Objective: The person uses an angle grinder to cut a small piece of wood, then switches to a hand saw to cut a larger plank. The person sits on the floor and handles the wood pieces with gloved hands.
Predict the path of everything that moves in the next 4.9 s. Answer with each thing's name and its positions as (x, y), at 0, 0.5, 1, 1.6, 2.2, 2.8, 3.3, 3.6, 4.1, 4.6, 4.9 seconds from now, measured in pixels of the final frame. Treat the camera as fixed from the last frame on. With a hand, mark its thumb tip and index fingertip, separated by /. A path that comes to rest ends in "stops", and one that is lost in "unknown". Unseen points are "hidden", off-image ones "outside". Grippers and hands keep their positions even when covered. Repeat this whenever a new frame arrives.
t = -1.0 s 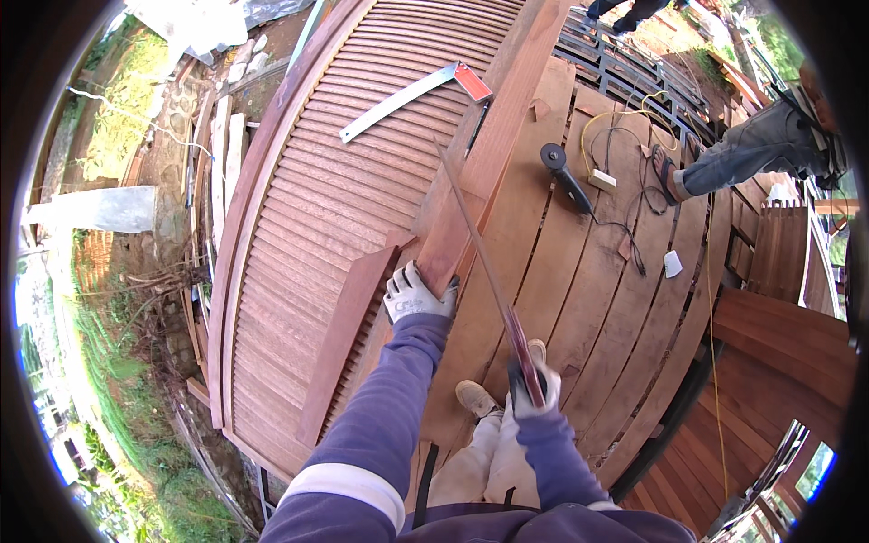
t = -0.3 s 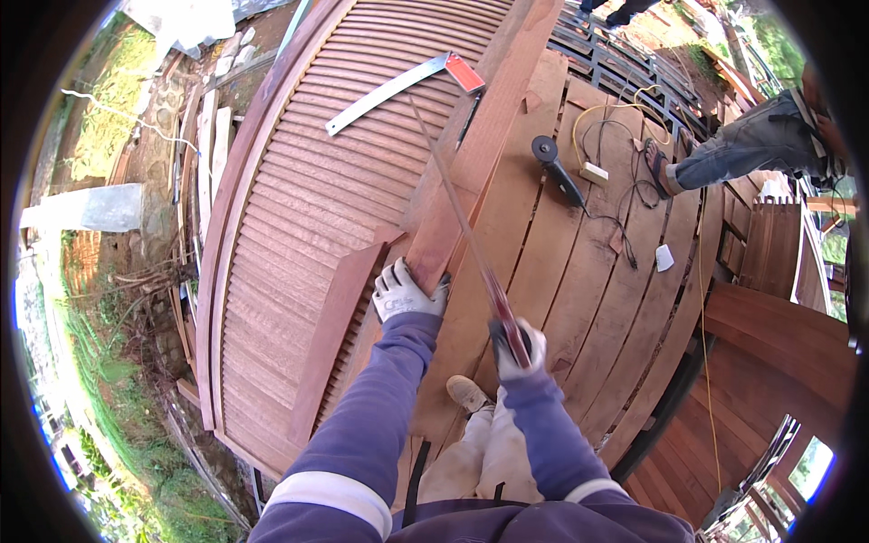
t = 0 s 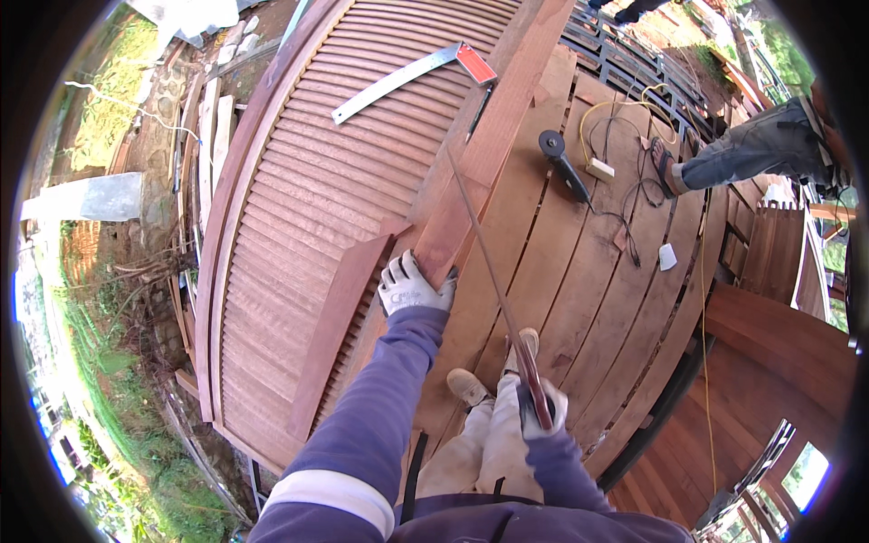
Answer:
hand saw with dark red handle: (502, 301) (486, 241) (480, 222) (502, 312) (478, 220) (494, 277) (503, 298) (486, 244) (486, 245) (474, 254) (469, 249)
right hand: (520, 371)/(521, 365) (508, 340)/(509, 336) (503, 333)/(505, 332) (522, 395)/(523, 388) (501, 324)/(502, 321) (507, 363)/(509, 357) (515, 374)/(515, 368) (505, 341)/(505, 340) (497, 340)/(498, 335) (492, 340)/(495, 336) (494, 358)/(495, 351)

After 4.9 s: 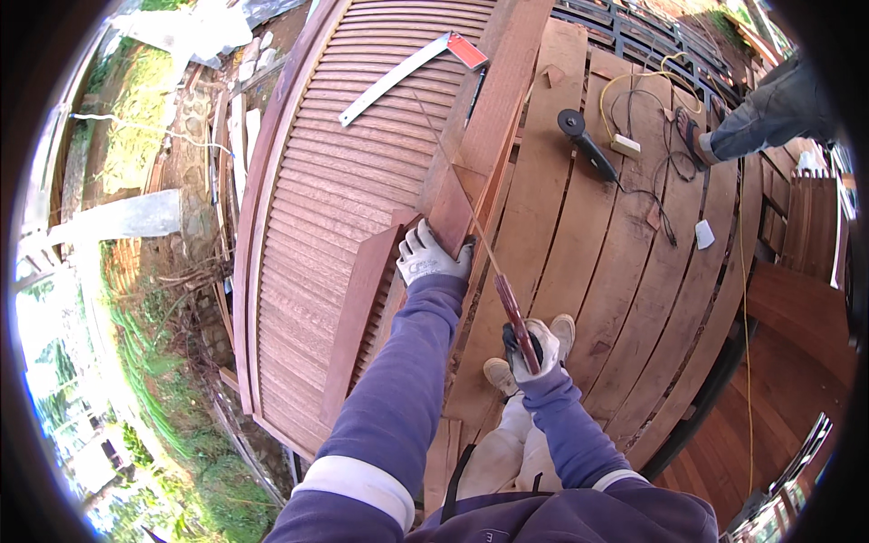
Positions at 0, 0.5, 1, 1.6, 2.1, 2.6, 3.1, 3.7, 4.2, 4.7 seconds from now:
hand saw with dark red handle: (481, 238) (478, 239) (493, 295) (465, 242) (456, 217) (478, 279) (496, 298) (470, 247) (500, 153) (382, 142)
long reddish wooden plank: (479, 155) (476, 156) (468, 161) (464, 159) (468, 158) (463, 160) (470, 158) (471, 155) (487, 147) (495, 189)
left hand: (464, 249)/(417, 222) (465, 249)/(416, 224) (455, 251)/(408, 225) (452, 252)/(406, 225) (455, 247)/(408, 221) (455, 249)/(408, 220) (456, 249)/(408, 223) (458, 251)/(412, 226) (474, 249)/(426, 224) (490, 262)/(447, 233)
right hand: (511, 348)/(511, 340) (510, 354)/(515, 341) (519, 387)/(523, 375) (500, 358)/(507, 339) (493, 332)/(500, 314) (505, 376)/(512, 360) (517, 390)/(523, 375) (507, 374)/(515, 358) (528, 271)/(532, 254) (430, 211)/(405, 184)

